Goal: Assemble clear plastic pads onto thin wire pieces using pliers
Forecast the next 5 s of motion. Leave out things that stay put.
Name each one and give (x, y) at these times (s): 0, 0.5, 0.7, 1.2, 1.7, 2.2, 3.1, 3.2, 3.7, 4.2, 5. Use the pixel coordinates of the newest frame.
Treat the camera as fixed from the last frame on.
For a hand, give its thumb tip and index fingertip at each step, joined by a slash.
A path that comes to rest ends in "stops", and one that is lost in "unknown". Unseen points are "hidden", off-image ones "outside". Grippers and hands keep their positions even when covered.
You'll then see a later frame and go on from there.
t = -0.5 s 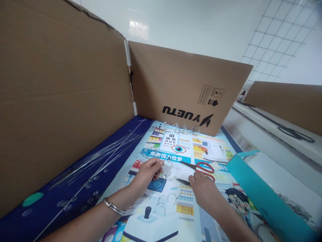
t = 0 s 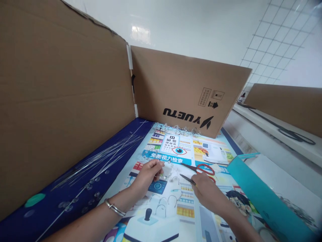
yellow-handled pliers: (192, 182) (190, 185) (189, 184) (185, 182) (178, 182) (181, 183) (182, 182) (181, 183) (181, 183) (184, 183) (185, 185)
bent wire piece with clear pads: (166, 172) (172, 175) (173, 176) (172, 176) (168, 172) (166, 172) (170, 174) (169, 174) (170, 176) (171, 178) (171, 179)
left hand: (135, 160)/(133, 168) (139, 162)/(138, 168) (141, 163)/(141, 166) (141, 163)/(141, 167) (136, 162)/(137, 165) (136, 161)/(136, 163) (139, 161)/(138, 166) (139, 162)/(138, 166) (139, 164)/(139, 167) (140, 165)/(140, 168) (141, 166)/(140, 171)
right hand: (169, 184)/(167, 185) (165, 186)/(166, 186) (164, 185)/(165, 185) (161, 184)/(163, 184) (156, 184)/(157, 185) (156, 185)/(159, 187) (162, 184)/(162, 186) (164, 184)/(161, 187) (166, 185)/(161, 186) (162, 184)/(163, 185) (161, 187)/(163, 186)

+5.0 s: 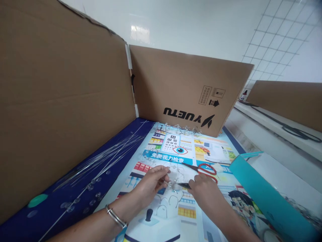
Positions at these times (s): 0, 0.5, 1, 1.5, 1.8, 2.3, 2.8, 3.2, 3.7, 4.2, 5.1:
yellow-handled pliers: (187, 186) (193, 175) (194, 169) (194, 169) (193, 172) (192, 175) (192, 176) (190, 177) (190, 175) (188, 174) (186, 174)
bent wire piece with clear pads: (173, 179) (172, 178) (172, 178) (172, 179) (174, 182) (177, 185) (179, 187) (180, 187) (176, 187) (176, 186) (174, 184)
left hand: (141, 167)/(140, 172) (141, 167)/(139, 173) (144, 171)/(141, 175) (145, 172)/(142, 173) (146, 176)/(142, 177) (149, 179)/(146, 174) (147, 177)/(146, 181) (150, 177)/(147, 178) (143, 170)/(145, 176) (143, 171)/(145, 176) (142, 171)/(142, 176)
right hand: (163, 187)/(165, 187) (167, 176)/(169, 176) (166, 173)/(167, 168) (166, 173)/(167, 167) (165, 174)/(165, 169) (162, 176)/(162, 171) (162, 177)/(162, 172) (161, 178)/(160, 175) (162, 176)/(162, 173) (162, 176)/(163, 172) (161, 176)/(162, 175)

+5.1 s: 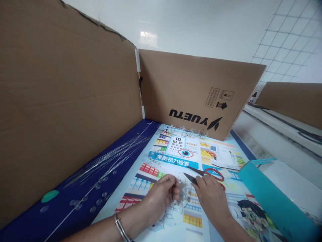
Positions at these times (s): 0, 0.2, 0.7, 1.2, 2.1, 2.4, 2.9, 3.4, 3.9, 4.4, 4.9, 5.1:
yellow-handled pliers: (194, 181) (195, 180) (195, 177) (190, 173) (189, 173) (189, 173) (189, 174) (186, 173) (186, 176) (186, 177) (191, 179) (193, 181)
bent wire piece with clear pads: (182, 192) (181, 191) (179, 188) (176, 183) (175, 181) (175, 182) (175, 183) (175, 182) (177, 184) (176, 185) (176, 188) (177, 191)
left hand: (148, 176)/(148, 181) (147, 174)/(148, 179) (146, 173)/(147, 178) (144, 170)/(146, 175) (144, 171)/(147, 174) (144, 171)/(147, 175) (149, 174)/(149, 175) (151, 177)/(149, 177) (152, 180)/(148, 178) (150, 177)/(146, 177) (149, 175)/(146, 177) (150, 177)/(147, 180)

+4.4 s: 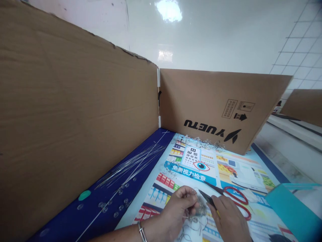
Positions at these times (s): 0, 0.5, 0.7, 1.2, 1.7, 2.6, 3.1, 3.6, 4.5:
yellow-handled pliers: (210, 200) (215, 204) (219, 206) (221, 208) (223, 208) (225, 208) (221, 205) (220, 206) (220, 208)
bent wire piece with clear pads: (198, 208) (198, 212) (199, 216) (201, 218) (203, 220) (199, 222) stops
bent wire piece with clear pads: hidden hidden hidden (186, 181) (186, 181) (186, 181) (186, 181) (184, 176) (216, 185)
left hand: (170, 195)/(166, 194) (169, 192)/(165, 195) (170, 194)/(166, 197) (175, 197)/(168, 201) (175, 196)/(169, 202) (167, 189)/(167, 197) (151, 170)/(154, 171) (145, 170)/(149, 169) (153, 164)/(150, 164)
right hand: (182, 204)/(183, 197) (184, 205)/(184, 199) (186, 204)/(184, 202) (188, 204)/(189, 208) (192, 205)/(194, 208) (187, 201)/(191, 209) (186, 202)/(185, 204) stops

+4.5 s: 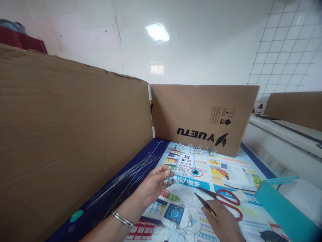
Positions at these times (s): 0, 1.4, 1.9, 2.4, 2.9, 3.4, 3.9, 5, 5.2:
bent wire piece with clear pads: (176, 177) (181, 181) (181, 182) (181, 182) (182, 181) (180, 179) stops

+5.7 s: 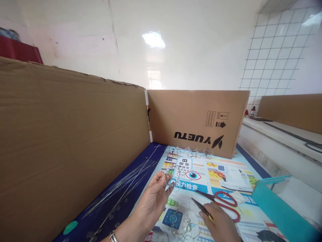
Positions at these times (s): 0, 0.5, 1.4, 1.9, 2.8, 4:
bent wire piece with clear pads: (188, 225) (188, 225) (188, 225) (189, 221) (185, 210) (189, 214)
bent wire piece with clear pads: (173, 180) (166, 180) (163, 187) stops
left hand: (138, 174)/(135, 177) (134, 177)/(136, 178) (148, 208)/(148, 203) (151, 205)/(148, 208) (154, 194)/(151, 199) (156, 202)/(155, 203)
right hand: (175, 210)/(175, 213) (174, 210)/(175, 213) (173, 211)/(174, 211) (173, 211)/(174, 210) (177, 207)/(176, 202) (178, 206)/(177, 199)

